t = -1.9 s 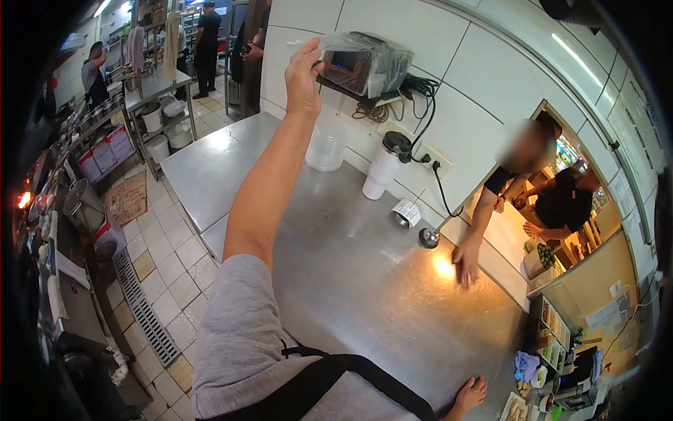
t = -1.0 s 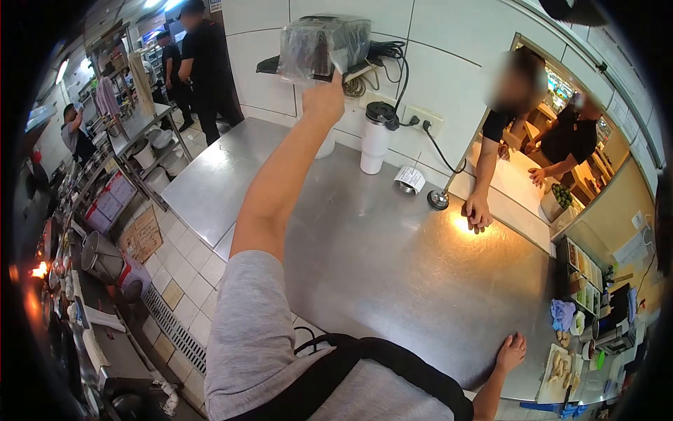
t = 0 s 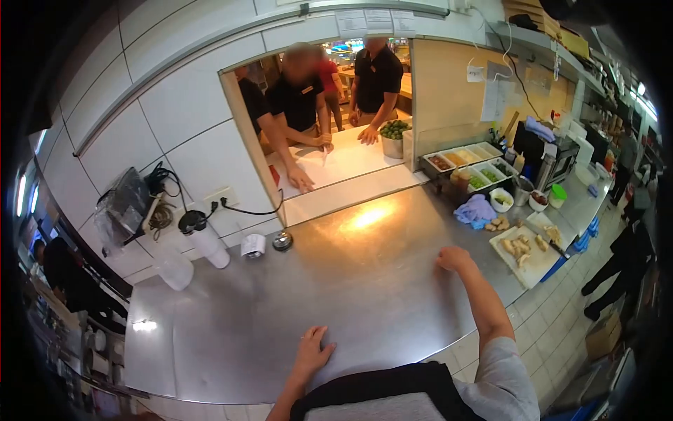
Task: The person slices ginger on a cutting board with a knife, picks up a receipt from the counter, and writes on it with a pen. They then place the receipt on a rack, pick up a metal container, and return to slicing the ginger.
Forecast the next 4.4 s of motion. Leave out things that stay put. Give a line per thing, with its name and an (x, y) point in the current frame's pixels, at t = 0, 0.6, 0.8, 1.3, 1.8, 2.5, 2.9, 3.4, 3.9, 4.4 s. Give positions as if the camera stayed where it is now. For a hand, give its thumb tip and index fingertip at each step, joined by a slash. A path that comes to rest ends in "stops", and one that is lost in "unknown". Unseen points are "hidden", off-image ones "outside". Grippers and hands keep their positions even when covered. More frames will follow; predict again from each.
white paper receipt: (350, 23) (350, 23) (350, 23) (350, 24) (422, 248) (450, 259) (436, 253) (437, 248) (434, 243) (432, 244)
left hand: (333, 346)/(323, 327) (367, 321)/(353, 313) (366, 320)/(352, 313) (366, 319)/(352, 311) (362, 319)/(351, 311) (434, 278)/(425, 263) (427, 271)/(414, 261) (429, 269)/(417, 257) (431, 264)/(414, 256) (430, 263)/(412, 257)
right hand: (439, 260)/(443, 259) (413, 116)/(411, 110) (390, 91)/(386, 81) (360, 52)/(352, 37) (441, 272)/(430, 261) (469, 286)/(459, 276) (531, 179)/(528, 176) (517, 133)/(514, 132) (493, 127)/(492, 126) (490, 129)/(491, 129)

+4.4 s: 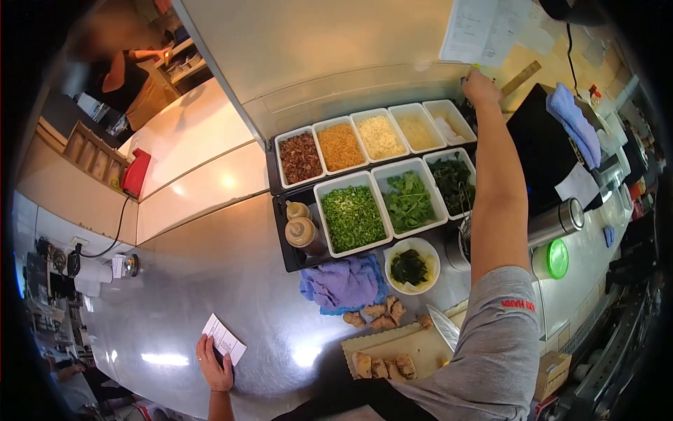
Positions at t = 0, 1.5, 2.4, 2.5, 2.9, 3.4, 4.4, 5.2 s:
white paper receipt: (224, 339) (225, 338) (224, 338) (223, 339) (223, 339) (223, 337) (220, 338) (207, 370)
white pen with blue top: hidden hidden hidden hidden hidden hidden (483, 69) (296, 419)
right hand: (465, 78)/(470, 78) (485, 77)/(475, 72) (488, 73)/(487, 72) (491, 70)/(490, 69) (475, 75)/(473, 71) (472, 74)/(477, 75) (488, 66)/(491, 68) (278, 396)/(273, 372)

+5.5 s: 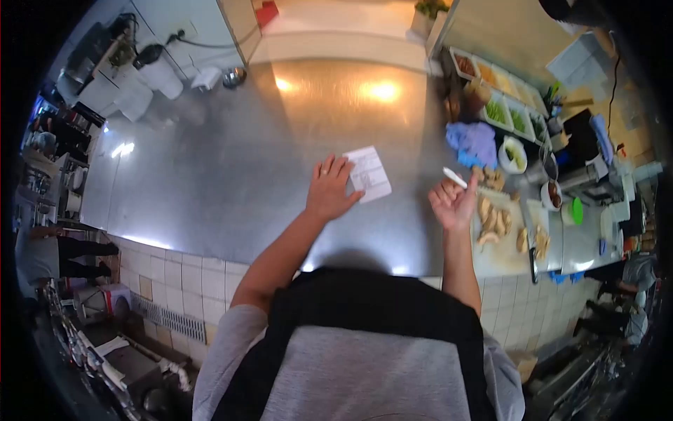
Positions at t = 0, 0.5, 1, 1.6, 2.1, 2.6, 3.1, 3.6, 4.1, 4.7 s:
white pen with blue top: (455, 178) (403, 185) (404, 199) (405, 176) (394, 173) (395, 173) (394, 173) (392, 172) (392, 173) (400, 167)
right hand: (478, 176)/(461, 179) (404, 176)/(399, 172) (382, 183)/(382, 174) (369, 164)/(372, 166) (365, 158)/(371, 161) stops

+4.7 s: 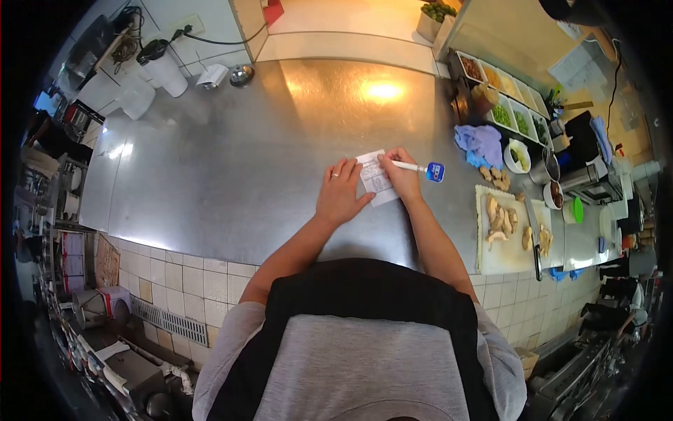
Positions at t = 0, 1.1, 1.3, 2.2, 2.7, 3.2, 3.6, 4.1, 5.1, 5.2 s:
white pen with blue top: (414, 167) (405, 173) (406, 173) (407, 171) (404, 174) (405, 174) (430, 195) (420, 208) (432, 159) (434, 155)
right hand: (380, 157)/(385, 161) (376, 162)/(382, 166) (378, 162)/(384, 165) (378, 161)/(384, 165) (375, 162)/(381, 165) (375, 162)/(380, 166) (394, 182)/(399, 187) (390, 195)/(397, 198) (430, 175)/(442, 172) (419, 179)/(433, 171)

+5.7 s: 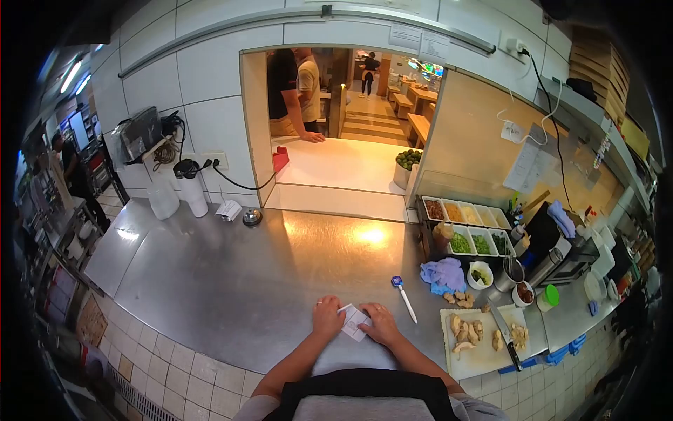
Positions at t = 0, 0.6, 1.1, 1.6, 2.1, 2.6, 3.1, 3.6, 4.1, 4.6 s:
white paper receipt: (354, 322) (341, 265) (312, 299) (325, 295) (398, 309) (418, 322) (436, 306) (469, 289) (470, 291) (480, 281)
white paper receipt: (433, 47) (433, 47) (433, 47) (406, 122) (399, 292) (423, 306) (441, 290) (474, 274) (474, 278) (484, 267)
stainless steel thermos: (544, 266) (544, 266) (544, 266) (544, 266) (544, 266) (547, 264) (583, 283) (576, 280) stops
left hand: (344, 312)/(338, 303) (328, 298)/(325, 285) (312, 302)/(316, 294) (324, 299)/(326, 291) (395, 305)/(394, 304) (417, 320)/(414, 319) (435, 305)/(431, 302) (468, 290)/(466, 289) (470, 294)/(467, 293) (479, 284)/(477, 283)
right hand: (359, 325)/(361, 310) (350, 269)/(348, 265) (409, 93)/(407, 95) (413, 145)/(404, 151) (464, 293)/(464, 290) (541, 263)/(554, 264) (583, 275)/(592, 281) (576, 273)/(582, 271) (531, 246)/(528, 250) (529, 262)/(528, 262)

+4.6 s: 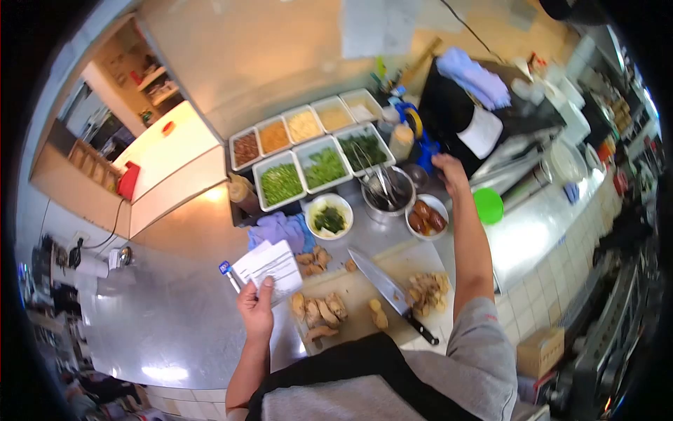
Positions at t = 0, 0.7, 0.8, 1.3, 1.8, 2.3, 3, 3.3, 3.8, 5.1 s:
white paper receipt: (274, 269) (309, 233) (310, 243) (296, 218) (279, 179) (274, 176) outside outside outside outside
white paper receipt: (249, 263) (260, 226) (262, 230) (232, 215) (214, 198) (219, 190) (218, 271) (217, 280) (212, 278) (211, 282)
left hand: (267, 280)/(271, 274) (289, 244)/(296, 229) (292, 251)/(299, 233) (268, 231)/(272, 207) (247, 210)/(243, 188) (247, 200)/(241, 179) (228, 283)/(222, 266) (225, 289)/(218, 275) (218, 289)/(211, 273) (213, 289)/(213, 277)
right hand: (432, 158)/(433, 157) (331, 209)/(338, 199) (307, 225)/(315, 210) (282, 209)/(279, 183) (251, 123)/(242, 106) (256, 151)/(258, 149) outside outside outside (424, 138)/(424, 145)

